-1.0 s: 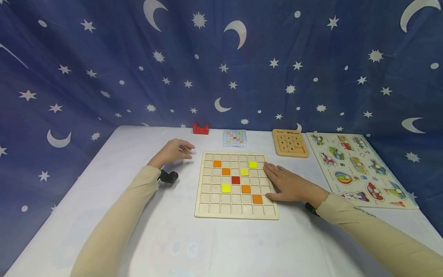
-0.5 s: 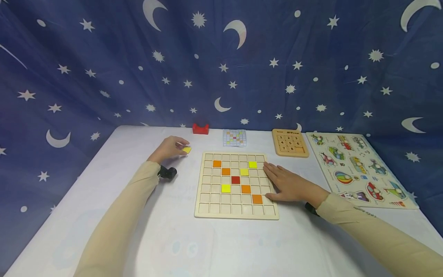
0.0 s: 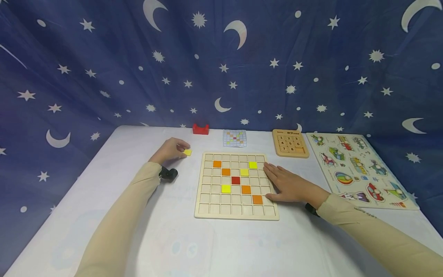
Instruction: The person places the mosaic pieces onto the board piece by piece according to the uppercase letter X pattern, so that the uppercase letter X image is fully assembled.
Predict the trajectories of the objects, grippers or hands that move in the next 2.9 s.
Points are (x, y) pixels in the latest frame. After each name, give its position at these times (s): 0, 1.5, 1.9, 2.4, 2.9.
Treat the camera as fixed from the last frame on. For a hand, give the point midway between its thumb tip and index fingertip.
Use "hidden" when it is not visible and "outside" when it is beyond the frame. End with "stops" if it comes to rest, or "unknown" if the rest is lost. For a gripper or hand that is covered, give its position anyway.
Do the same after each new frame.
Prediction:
yellow square mosaic tile: (188, 152) (191, 156) (198, 165) (208, 180) (211, 192)
left hand: (187, 152) (190, 158) (197, 166) (206, 181) (210, 194)

